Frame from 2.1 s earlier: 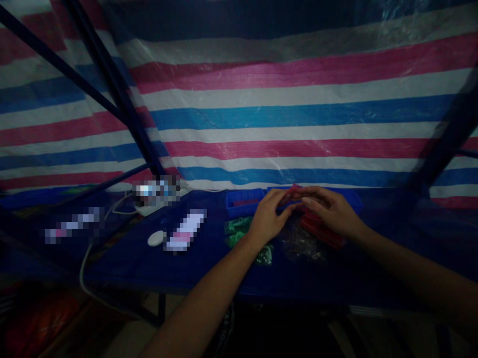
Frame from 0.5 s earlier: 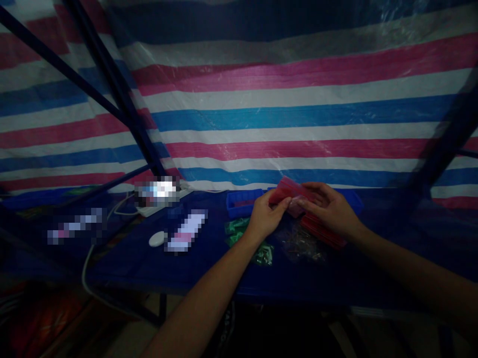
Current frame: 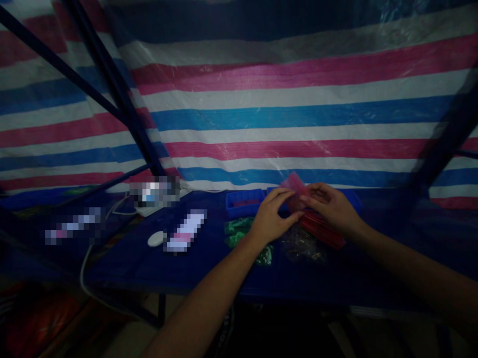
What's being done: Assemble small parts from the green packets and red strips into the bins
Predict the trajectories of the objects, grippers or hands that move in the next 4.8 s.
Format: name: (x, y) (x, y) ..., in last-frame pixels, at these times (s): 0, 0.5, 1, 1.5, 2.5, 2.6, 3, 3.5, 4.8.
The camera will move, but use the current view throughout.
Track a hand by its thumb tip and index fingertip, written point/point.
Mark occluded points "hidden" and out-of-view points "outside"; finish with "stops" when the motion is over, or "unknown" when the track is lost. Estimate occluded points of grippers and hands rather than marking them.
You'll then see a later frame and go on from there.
red plastic pouch: (296, 190) (294, 193) (297, 198) (287, 194) (253, 198) (254, 199) hidden hidden (246, 201)
left hand: (302, 212)/(301, 193) (288, 200)/(288, 187) (290, 201)/(282, 176) (280, 199)/(275, 174) (256, 195)/(251, 200) (258, 195)/(253, 201) (264, 197)/(254, 207) (269, 194)/(264, 202) (293, 210)/(294, 206)
right hand: (304, 198)/(306, 191) (305, 197)/(308, 181) (303, 199)/(303, 187) (303, 199)/(302, 187) (292, 228)/(285, 219) (290, 247)/(279, 229) (292, 255)/(279, 247) (291, 246)/(282, 247) (298, 206)/(297, 200)

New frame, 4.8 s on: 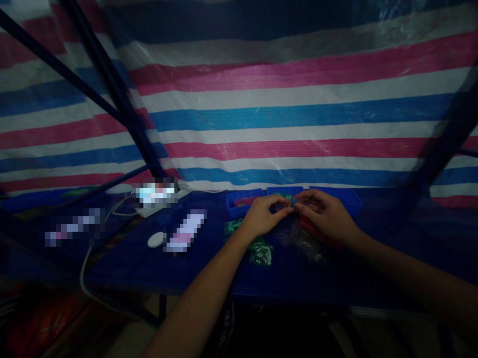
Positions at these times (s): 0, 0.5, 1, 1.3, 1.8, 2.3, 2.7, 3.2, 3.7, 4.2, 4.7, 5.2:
small clear plastic bag: (292, 210) (291, 212) (290, 210) (291, 208) (293, 208) (293, 204) (289, 198) (291, 204) (290, 207) (291, 209) (293, 205) (292, 199)
left hand: (292, 210)/(293, 206) (295, 213)/(295, 213) (290, 203)/(295, 202) (292, 207)/(291, 199) (295, 211)/(292, 191) (290, 201)/(292, 192) (290, 202)/(287, 197) (295, 209)/(296, 204) (288, 199)/(295, 200) (292, 212)/(291, 195) (295, 206)/(289, 190) (301, 210)/(302, 204)
right hand: (298, 206)/(296, 200) (297, 209)/(292, 207) (292, 219)/(290, 213) (297, 209)/(295, 206) (298, 208)/(294, 202) (304, 204)/(302, 201) (300, 211)/(294, 207) (300, 206)/(296, 196) (296, 214)/(290, 211) (298, 208)/(293, 203) (296, 209)/(298, 201) (300, 207)/(298, 202)

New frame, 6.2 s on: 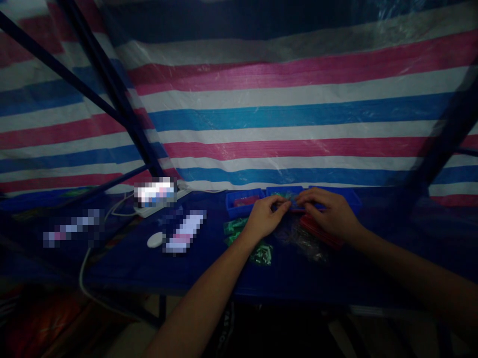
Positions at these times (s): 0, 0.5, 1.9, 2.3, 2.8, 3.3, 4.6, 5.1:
small clear plastic bag: (293, 203) (306, 166) hidden hidden hidden hidden hidden hidden
red plastic pouch: hidden (298, 212) (296, 206) (293, 204) (292, 207) (293, 199) (290, 199) (299, 194)
left hand: (291, 203)/(292, 205) (294, 223)/(298, 210) (288, 212)/(293, 207) (287, 205)/(284, 192) (291, 206)/(291, 199) (288, 200)/(286, 193) (286, 200)/(289, 197) (283, 196)/(281, 186)
right hand: (306, 203)/(298, 204) (314, 192)/(310, 168) (306, 199)/(302, 195) (303, 203)/(298, 194) (304, 202)/(298, 199) (303, 199)/(303, 188) (302, 200)/(302, 190) (304, 196)/(307, 194)

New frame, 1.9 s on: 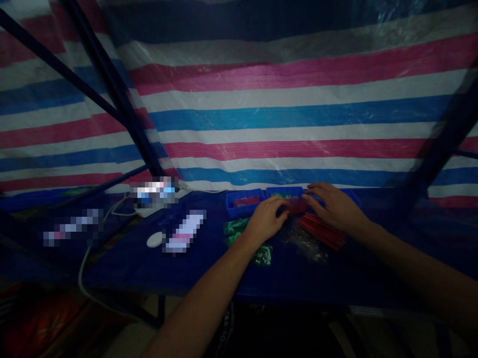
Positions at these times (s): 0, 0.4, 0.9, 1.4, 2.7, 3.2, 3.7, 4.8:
red plastic pouch: (296, 206) (293, 204) (292, 207) (293, 199) (290, 199) (299, 194) (289, 200) (291, 197)
left hand: (288, 212)/(293, 208) (287, 205)/(284, 192) (291, 206)/(291, 199) (289, 200)/(286, 194) (286, 200)/(289, 197) (284, 196)/(282, 186) (289, 202)/(292, 198) (290, 205)/(292, 202)

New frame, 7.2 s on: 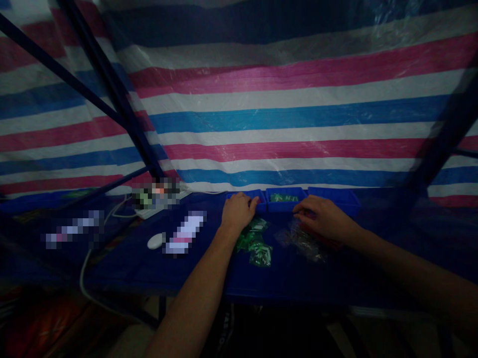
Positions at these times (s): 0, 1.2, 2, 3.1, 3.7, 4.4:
red plastic pouch: hidden hidden (299, 206) (294, 199) (288, 198) (295, 198)
left hand: (259, 198)/(252, 205) (284, 210)/(286, 212) (296, 212)/(298, 206) (284, 200)/(281, 191) (289, 204)/(293, 198) (301, 217)/(300, 199)
right hand: (298, 216)/(293, 215) (300, 219)/(293, 219) (302, 208)/(299, 198) (301, 200)/(303, 197) (299, 204)/(297, 197) (298, 208)/(296, 200)

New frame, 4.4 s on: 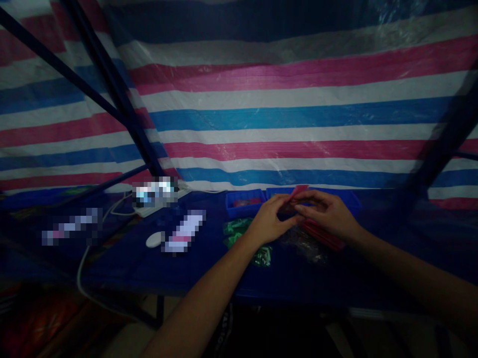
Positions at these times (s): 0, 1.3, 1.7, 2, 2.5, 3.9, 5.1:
red plastic pouch: (297, 198) (282, 201) (292, 201) (290, 196) (287, 197) (291, 195) (258, 187)
left hand: (302, 217)/(301, 199) (289, 203)/(288, 199) (288, 210)/(298, 208) (276, 191)/(283, 184) (287, 201)/(286, 194) (291, 204)/(280, 194) (256, 184)/(255, 190)
right hand: (299, 208)/(297, 200) (294, 226)/(291, 215) (300, 205)/(299, 191) (304, 210)/(297, 205) (297, 218)/(293, 199) (309, 191)/(309, 194) (300, 209)/(298, 210)

